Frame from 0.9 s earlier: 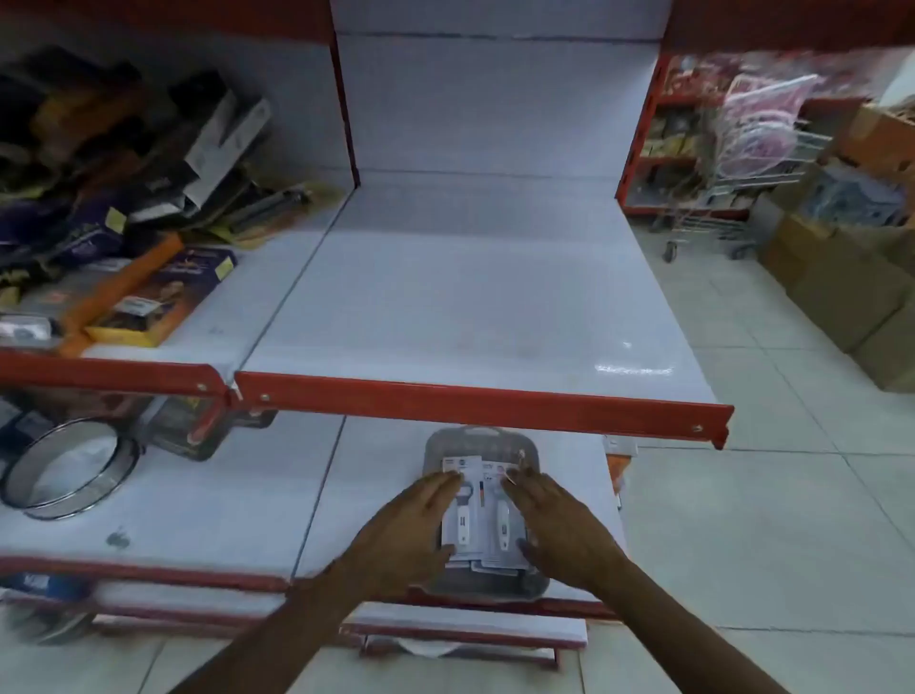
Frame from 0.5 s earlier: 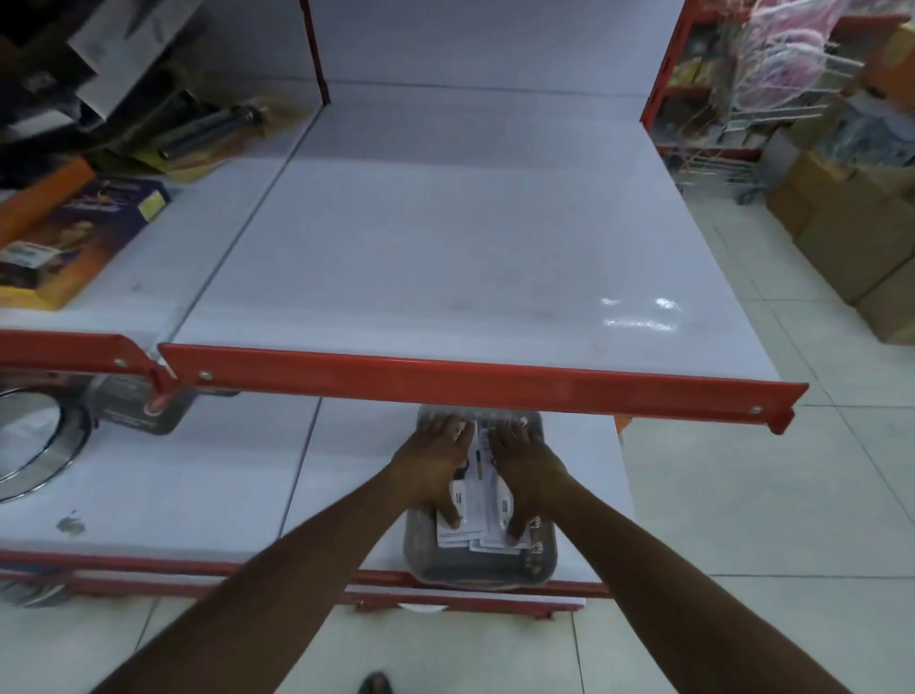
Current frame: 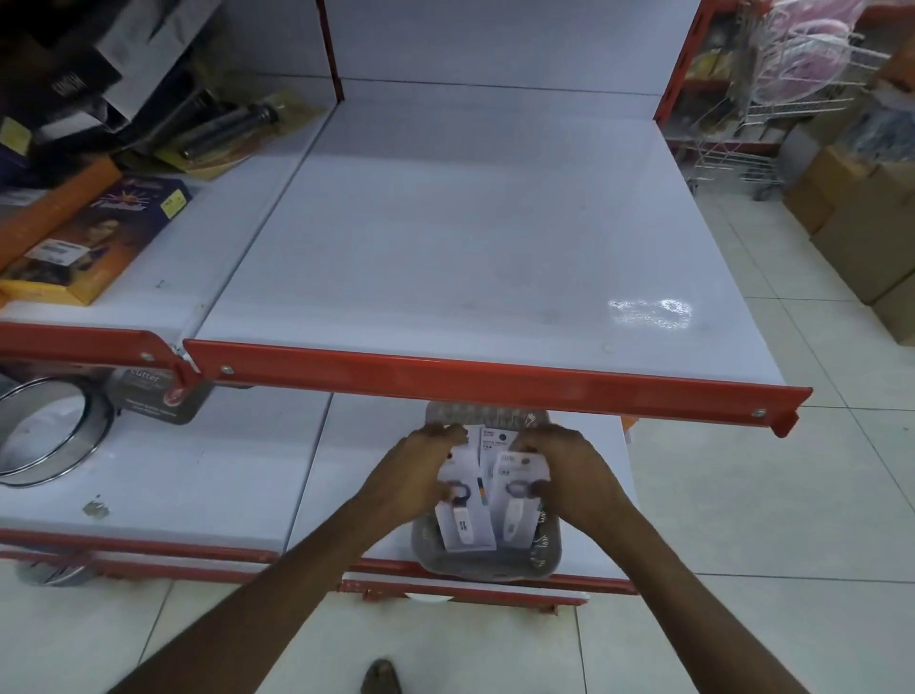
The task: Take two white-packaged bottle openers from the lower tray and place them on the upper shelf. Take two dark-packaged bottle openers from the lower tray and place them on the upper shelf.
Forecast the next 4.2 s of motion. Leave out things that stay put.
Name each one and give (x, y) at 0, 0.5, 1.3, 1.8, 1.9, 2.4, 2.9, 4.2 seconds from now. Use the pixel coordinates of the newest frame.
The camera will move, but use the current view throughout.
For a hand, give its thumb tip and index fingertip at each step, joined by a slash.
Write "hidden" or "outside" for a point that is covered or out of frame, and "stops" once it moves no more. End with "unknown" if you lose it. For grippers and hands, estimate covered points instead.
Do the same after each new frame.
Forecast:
white bottle opener pack: (463, 498) (409, 337) (433, 283) (441, 300) stops
white bottle opener pack: (518, 498) (550, 343) (533, 286) (523, 302) (523, 303) (519, 309) stops
dark bottle opener pack: hidden (470, 530) (470, 530) (470, 530) (470, 530) (470, 530) (469, 495) (464, 485)
dark bottle opener pack: hidden (524, 526) (524, 526) (524, 526) (524, 526) (524, 526) (508, 486) (548, 498)
left hand: (460, 499)/(468, 450) (393, 243)/(348, 189) (438, 311)/(451, 236) (441, 337)/(461, 263) (442, 340)/(461, 263) (443, 317)/(454, 222) (461, 526)/(483, 489) (457, 460)/(447, 425)
right hand: (524, 493)/(510, 460) (600, 235)/(598, 196) (527, 300)/(520, 247) (514, 324)/(508, 269) (513, 327)/(506, 272) (532, 313)/(536, 222) (542, 529)/(519, 477) (561, 468)/(556, 446)

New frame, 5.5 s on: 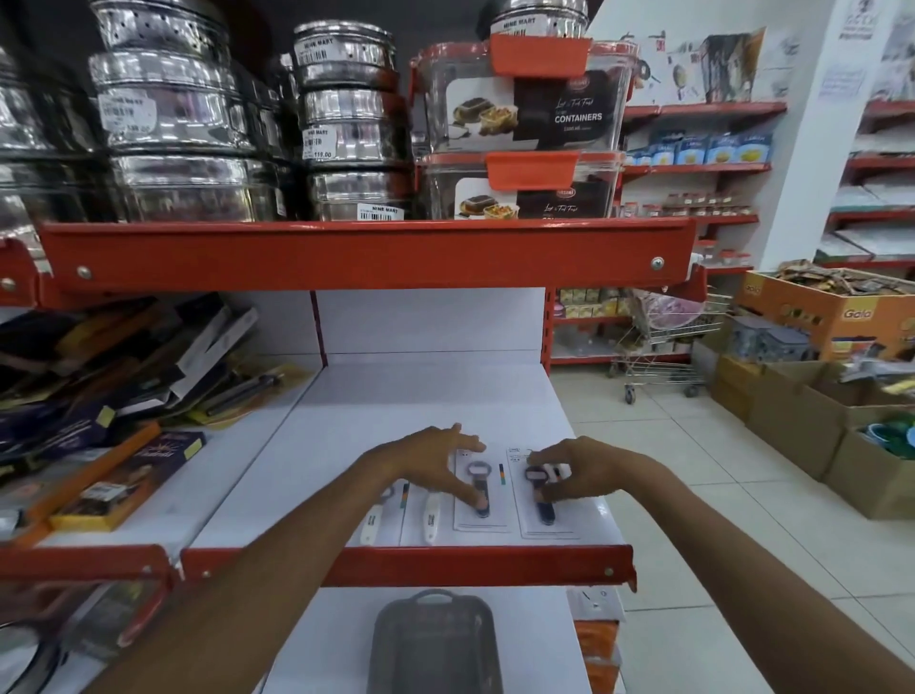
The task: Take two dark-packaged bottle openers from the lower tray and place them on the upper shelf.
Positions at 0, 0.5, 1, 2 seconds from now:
left hand: (482, 505)/(480, 447) (487, 532)/(489, 474) (462, 511)/(464, 448) (432, 531)/(441, 473)
right hand: (536, 495)/(531, 461) (531, 509)/(528, 476) (508, 494)/(510, 459) (466, 522)/(480, 483)

